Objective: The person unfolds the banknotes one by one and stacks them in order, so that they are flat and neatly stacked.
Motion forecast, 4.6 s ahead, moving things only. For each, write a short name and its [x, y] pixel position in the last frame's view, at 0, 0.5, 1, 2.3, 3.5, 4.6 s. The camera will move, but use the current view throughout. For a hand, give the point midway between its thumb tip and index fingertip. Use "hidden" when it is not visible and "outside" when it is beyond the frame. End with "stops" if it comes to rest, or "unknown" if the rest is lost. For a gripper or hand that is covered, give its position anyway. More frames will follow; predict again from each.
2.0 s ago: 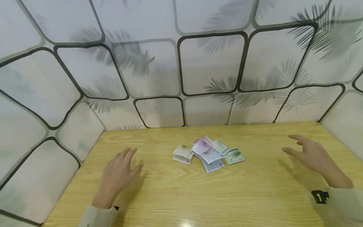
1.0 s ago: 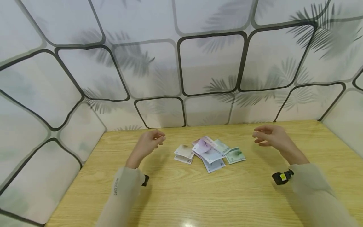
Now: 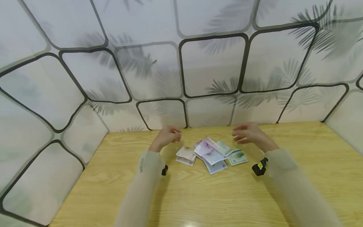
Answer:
pink 100 banknote: [209, 150] [209, 150] [209, 150] [206, 145] [204, 126] [212, 146]
left hand: [181, 133] [189, 137] [192, 141] [192, 139] [192, 128] [199, 149]
right hand: [232, 132] [221, 136] [219, 142] [217, 143] [213, 126] [219, 147]

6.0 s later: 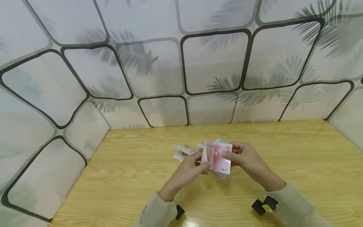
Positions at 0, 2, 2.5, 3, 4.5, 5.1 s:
pink 100 banknote: [217, 157] [218, 149] [218, 149] [214, 156] [219, 170] [222, 186]
left hand: [211, 160] [195, 148] [194, 147] [198, 151] [193, 164] [195, 177]
right hand: [221, 153] [233, 143] [233, 140] [226, 146] [242, 165] [243, 178]

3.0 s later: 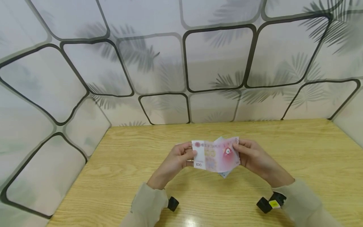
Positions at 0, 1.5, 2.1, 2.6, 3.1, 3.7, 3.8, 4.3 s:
pink 100 banknote: [216, 155] [221, 170] [224, 185] [224, 189] [225, 194] [224, 198] stops
left hand: [200, 149] [194, 163] [197, 176] [199, 179] [199, 184] [196, 182] [195, 178] [193, 154]
right hand: [228, 145] [244, 165] [246, 178] [246, 183] [248, 188] [249, 187] [250, 182] [251, 155]

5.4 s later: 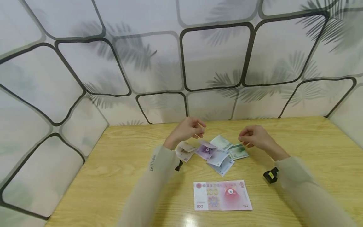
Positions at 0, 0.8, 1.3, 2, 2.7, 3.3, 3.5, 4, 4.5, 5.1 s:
teal 50 banknote: [221, 143] [221, 143] [221, 144] [221, 139] [222, 132] [221, 137] [221, 137] [224, 142] [223, 144] [223, 148]
left hand: [205, 129] [211, 133] [211, 141] [212, 140] [213, 127] [212, 134] [212, 137] [216, 144] [214, 147] [217, 152]
right hand: [238, 138] [232, 140] [229, 145] [227, 138] [228, 130] [227, 133] [227, 134] [228, 136] [228, 147] [229, 155]

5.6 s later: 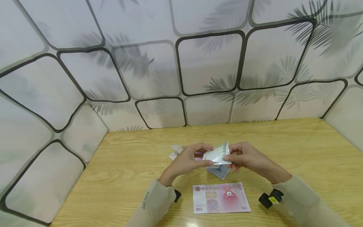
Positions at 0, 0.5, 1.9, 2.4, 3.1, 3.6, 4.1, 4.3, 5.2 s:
teal 50 banknote: [218, 154] [216, 154] [220, 159] [219, 164] [221, 174] [220, 181] [221, 190] [222, 196] [222, 201]
left hand: [213, 156] [202, 145] [196, 157] [194, 161] [195, 171] [196, 176] [198, 186] [198, 191] [197, 193]
right hand: [224, 158] [227, 161] [235, 156] [237, 160] [242, 169] [241, 174] [240, 181] [240, 185] [236, 192]

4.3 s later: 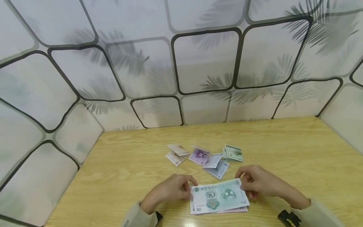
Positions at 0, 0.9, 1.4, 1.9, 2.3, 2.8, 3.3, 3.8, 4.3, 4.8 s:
pink 100 banknote: [221, 211] [221, 211] [221, 211] [220, 201] [220, 197] [218, 191] hidden hidden hidden hidden
left hand: [195, 191] [194, 193] [195, 193] [204, 195] [202, 195] [202, 190] [178, 165] [167, 156] [169, 151] [174, 151]
right hand: [237, 184] [233, 191] [233, 190] [231, 197] [234, 196] [234, 193] [237, 164] [224, 139] [219, 137] [216, 139]

